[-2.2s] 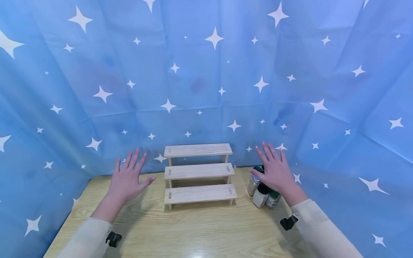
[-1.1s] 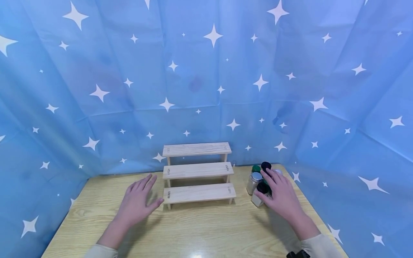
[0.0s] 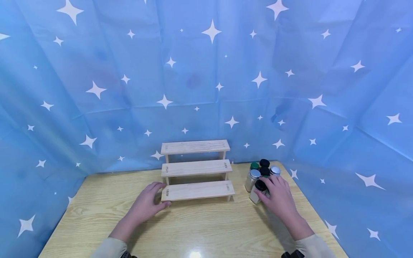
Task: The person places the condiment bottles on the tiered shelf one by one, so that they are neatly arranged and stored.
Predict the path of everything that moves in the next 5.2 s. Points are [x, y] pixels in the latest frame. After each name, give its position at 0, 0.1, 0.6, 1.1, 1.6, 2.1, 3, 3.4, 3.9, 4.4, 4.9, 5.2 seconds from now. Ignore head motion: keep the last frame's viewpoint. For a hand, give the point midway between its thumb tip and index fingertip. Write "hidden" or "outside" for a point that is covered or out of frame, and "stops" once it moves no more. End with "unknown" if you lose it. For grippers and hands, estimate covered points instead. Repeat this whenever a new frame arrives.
black-capped jar of white seasoning: [257, 192] [257, 192] [257, 192] [257, 193] [256, 187] [245, 173] [211, 147] [197, 139] [182, 137] [175, 139] stops
right hand: [263, 185] [262, 186] [263, 186] [264, 186] [262, 178] [250, 164] [213, 137] [199, 129] [184, 127] [178, 129] stops

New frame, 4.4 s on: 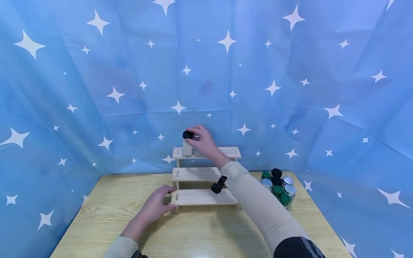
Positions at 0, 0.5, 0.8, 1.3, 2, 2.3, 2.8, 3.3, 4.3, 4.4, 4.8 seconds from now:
green-capped spice bottle with dark-patterned label: [283, 201] [283, 201] [283, 201] [283, 201] [283, 201] [283, 201] [283, 201] [283, 203] [280, 201] [278, 199] [267, 183]
right hand: [190, 134] [190, 135] [193, 135] [222, 153] [261, 172] [276, 181] [290, 195] [289, 199] [286, 196] [283, 193] [272, 179]

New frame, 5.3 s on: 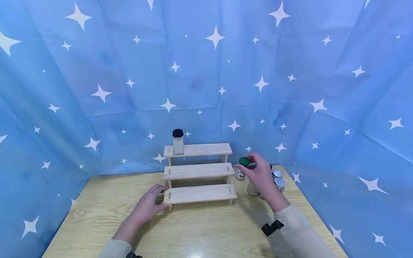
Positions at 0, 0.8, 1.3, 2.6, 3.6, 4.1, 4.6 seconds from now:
green-capped spice bottle with dark-patterned label: [242, 168] [221, 145] [208, 139] [201, 140] stops
right hand: [246, 162] [225, 138] [210, 133] [203, 134] [223, 146] [238, 161] [260, 172]

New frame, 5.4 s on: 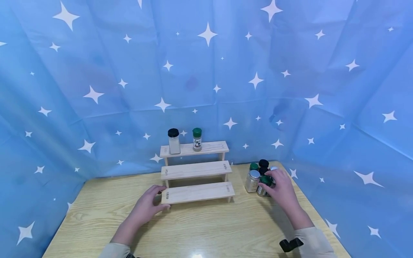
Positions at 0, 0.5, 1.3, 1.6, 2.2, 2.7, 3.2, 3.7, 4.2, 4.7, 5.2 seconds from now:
green-capped spice bottle with white label: [263, 186] [263, 187] [266, 182] [266, 177] [258, 166] [241, 150] [227, 139] [217, 138] stops
right hand: [267, 180] [268, 181] [271, 175] [271, 169] [262, 158] [245, 143] [230, 132] [221, 130] stops

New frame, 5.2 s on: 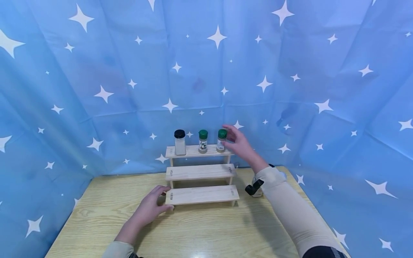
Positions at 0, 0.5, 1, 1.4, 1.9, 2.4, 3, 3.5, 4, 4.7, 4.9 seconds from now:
silver-capped jar of beige seasoning: [257, 192] [257, 192] [257, 192] [257, 192] [259, 187] [257, 189] [255, 190] [255, 182] [246, 175] [224, 165] [218, 164]
right hand: [227, 134] [238, 144] [252, 161] [261, 171] [264, 178] [261, 182] [259, 184] [260, 173] [251, 164] [228, 156] [221, 156]

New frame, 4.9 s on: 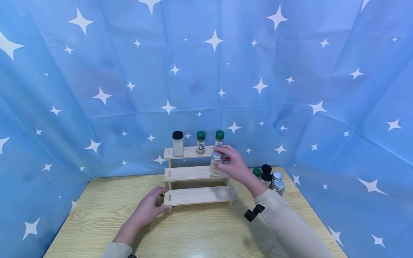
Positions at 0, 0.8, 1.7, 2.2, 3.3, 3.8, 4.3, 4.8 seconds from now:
silver-capped jar of beige seasoning: [216, 164] [190, 163] [180, 166] stops
right hand: [219, 156] [193, 156] [182, 159] [181, 158] [212, 164] [246, 168] [273, 176] [282, 182]

